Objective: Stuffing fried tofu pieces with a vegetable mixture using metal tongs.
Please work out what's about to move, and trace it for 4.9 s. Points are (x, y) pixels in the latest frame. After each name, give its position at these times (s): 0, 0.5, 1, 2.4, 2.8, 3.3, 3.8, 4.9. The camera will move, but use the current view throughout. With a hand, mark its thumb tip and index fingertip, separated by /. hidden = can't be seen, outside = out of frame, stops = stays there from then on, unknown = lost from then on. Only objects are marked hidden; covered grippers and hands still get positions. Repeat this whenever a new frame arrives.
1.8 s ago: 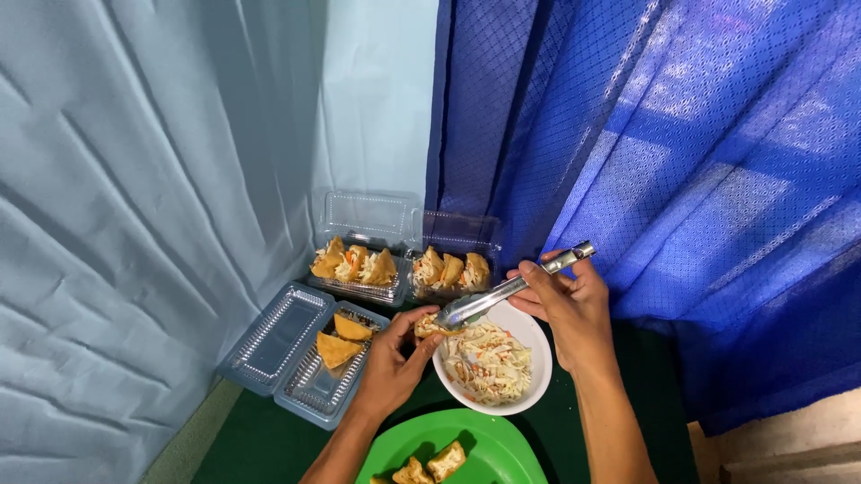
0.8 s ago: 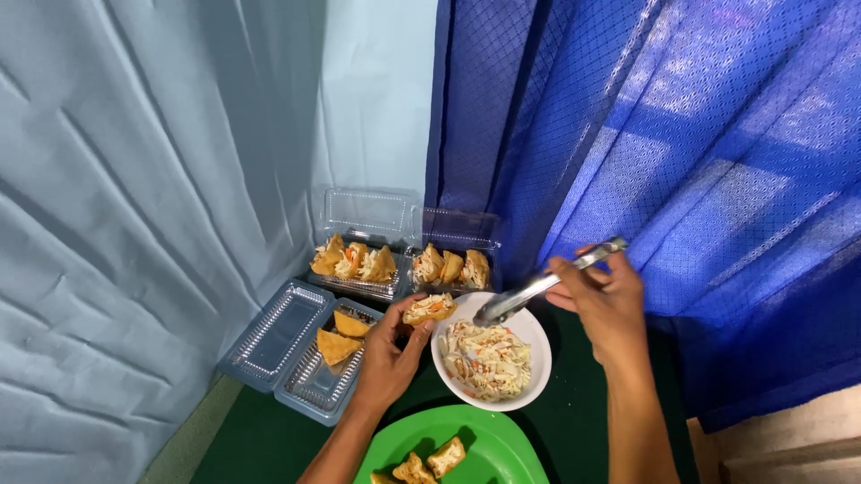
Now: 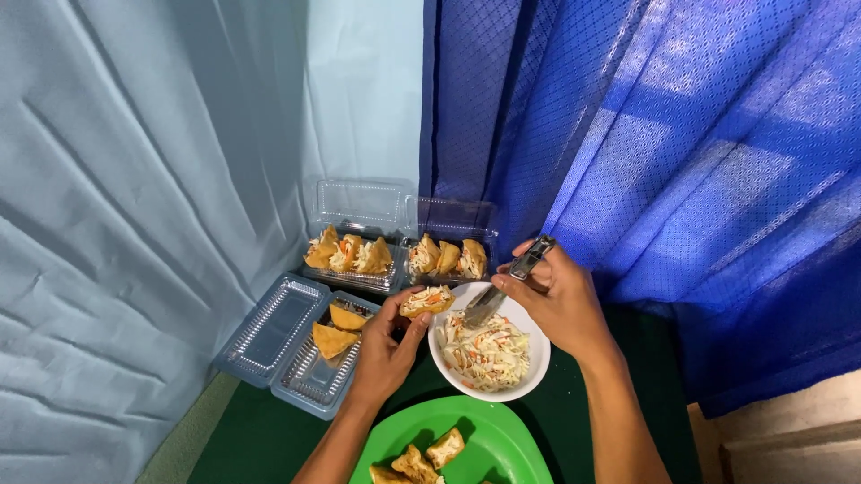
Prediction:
metal tongs: (511, 280) (520, 278) (554, 257) (506, 268) (525, 261) (516, 262) (526, 259) (526, 260)
right hand: (497, 282)/(513, 259) (512, 277)/(527, 257) (569, 247)/(592, 229) (511, 254)/(533, 244) (545, 246)/(563, 234) (536, 249)/(555, 234) (549, 246)/(566, 231) (546, 245)/(567, 232)

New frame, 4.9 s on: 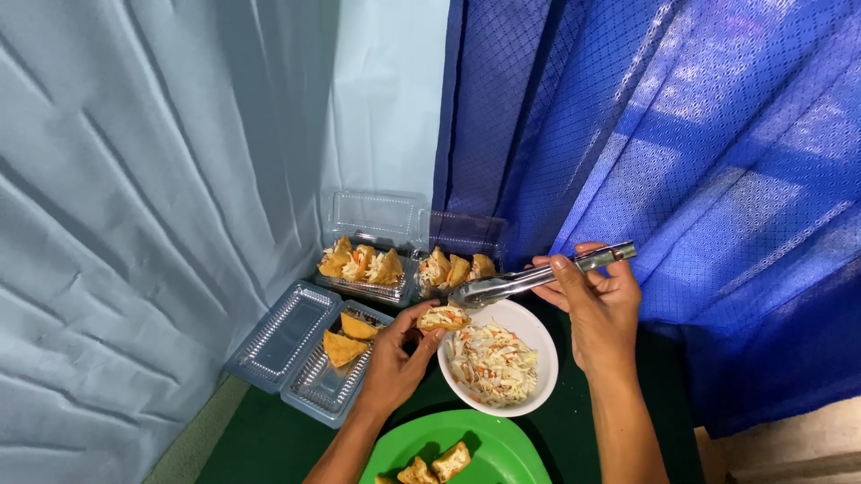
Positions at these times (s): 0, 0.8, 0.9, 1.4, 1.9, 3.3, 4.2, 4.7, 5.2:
metal tongs: (538, 276) (536, 274) (536, 275) (533, 276) (535, 274) (539, 292) (533, 293) (522, 300) (524, 299)
right hand: (559, 262)/(579, 250) (555, 259)/(573, 253) (555, 258)/(574, 254) (550, 263)/(569, 253) (556, 257)/(575, 251) (539, 283)/(557, 265) (525, 289)/(542, 269) (516, 307)/(524, 285) (517, 305)/(522, 285)

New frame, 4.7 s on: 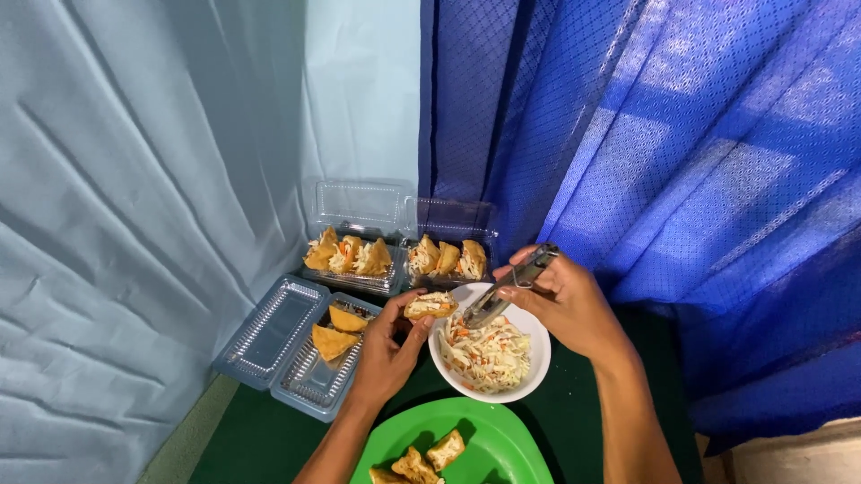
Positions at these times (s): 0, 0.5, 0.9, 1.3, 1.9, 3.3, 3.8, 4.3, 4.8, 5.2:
metal tongs: (511, 285) (513, 284) (551, 268) (532, 269) (512, 266) (501, 271) (522, 278) (531, 274) (557, 260) (532, 269)
right hand: (506, 293)/(513, 270) (506, 291)/(512, 270) (560, 261)/(574, 242) (537, 269)/(553, 246) (533, 247)/(544, 241) (527, 248)/(533, 249) (523, 260)/(540, 249) (535, 255)/(551, 248) (573, 242)/(593, 230) (538, 267)/(559, 244)

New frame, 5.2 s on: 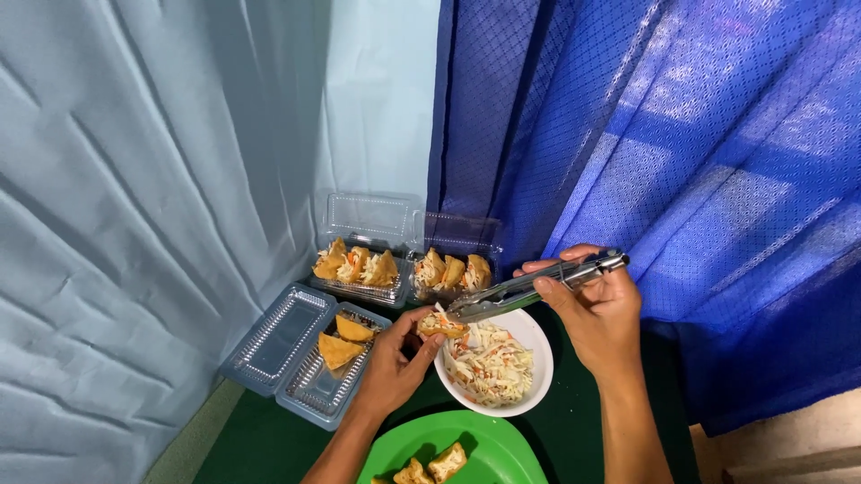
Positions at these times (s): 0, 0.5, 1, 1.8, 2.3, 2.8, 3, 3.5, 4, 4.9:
metal tongs: (537, 285) (523, 278) (519, 280) (548, 272) (537, 278) (533, 278) (534, 278) (525, 279) (528, 280) (503, 288)
right hand: (543, 283)/(563, 261) (548, 257)/(557, 254) (542, 262)/(554, 253) (577, 259)/(592, 244) (559, 263)/(574, 248) (554, 263)/(569, 250) (556, 260)/(570, 248) (547, 260)/(559, 251) (552, 263)/(566, 248) (525, 264)/(537, 265)

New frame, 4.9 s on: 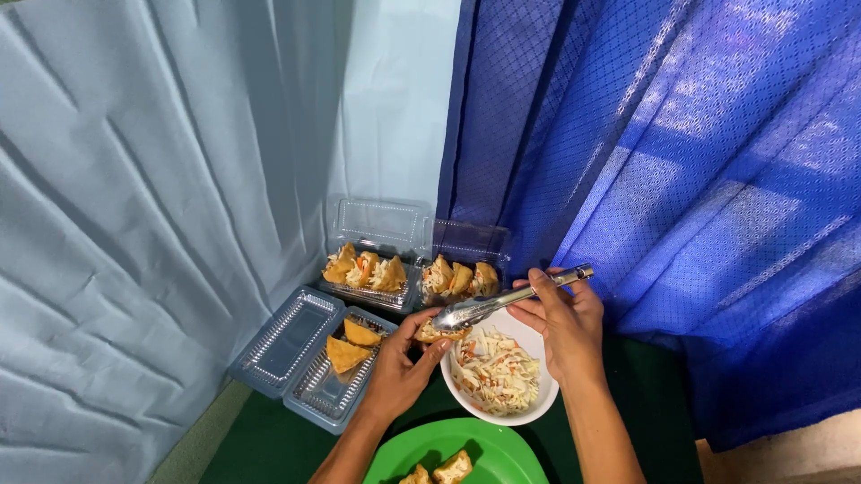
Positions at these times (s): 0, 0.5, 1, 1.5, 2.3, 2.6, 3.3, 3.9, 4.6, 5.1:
metal tongs: (511, 296) (511, 296) (526, 292) (566, 289) (518, 364) (552, 381) stops
stuffed fried tofu piece: (441, 332) (438, 331) (438, 328) (439, 327) (430, 361) (431, 373) (449, 391) (462, 407) stops
left hand: (447, 341)/(442, 310) (445, 339)/(440, 312) (443, 340)/(442, 312) (445, 340)/(442, 313) (433, 379)/(430, 352) (433, 391)/(432, 362) (441, 420)/(444, 368) (452, 418)/(467, 394) (454, 424)/(469, 397) (452, 430)/(466, 394)
right hand: (533, 273)/(545, 274) (528, 274)/(536, 276) (554, 268)/(556, 271) (593, 265)/(607, 268) (583, 332)/(595, 325) (465, 384)/(462, 355) (466, 399)/(463, 377) (467, 414)/(465, 389) stops

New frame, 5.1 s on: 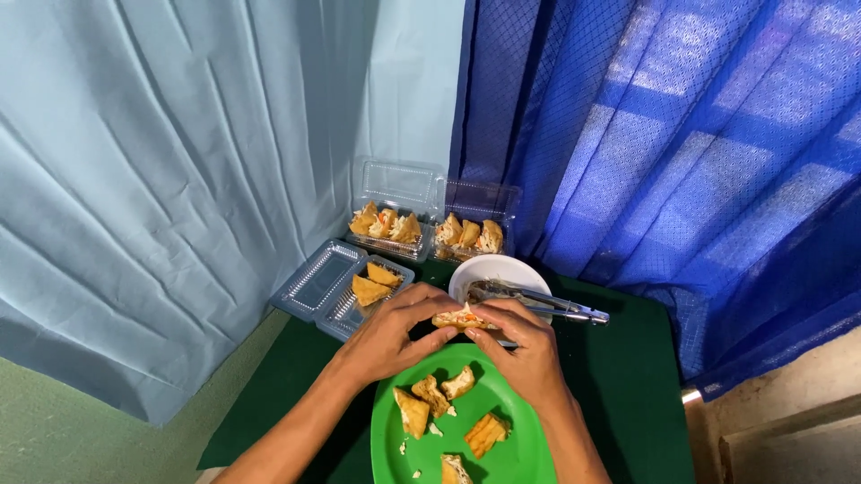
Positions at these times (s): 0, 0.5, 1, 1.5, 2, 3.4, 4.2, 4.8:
metal tongs: (538, 301) (538, 301) (538, 301) (538, 301) (538, 301) (538, 301) (524, 300) (549, 279)
stuffed fried tofu piece: (460, 320) (469, 320) (463, 315) (459, 313) (452, 317) (434, 310) (433, 296) (434, 294)
left hand: (453, 331)/(465, 305) (458, 317)/(462, 312) (462, 328)/(469, 299) (457, 322)/(464, 297) (454, 328)/(460, 302) (435, 321)/(432, 290) (435, 303)/(431, 272) (436, 305)/(424, 269)
right hand: (471, 329)/(470, 308) (474, 329)/(475, 306) (474, 331)/(475, 306) (476, 329)/(475, 302) (475, 320)/(470, 317) (484, 300)/(478, 292) (546, 315)/(553, 287) (546, 284)/(566, 269)

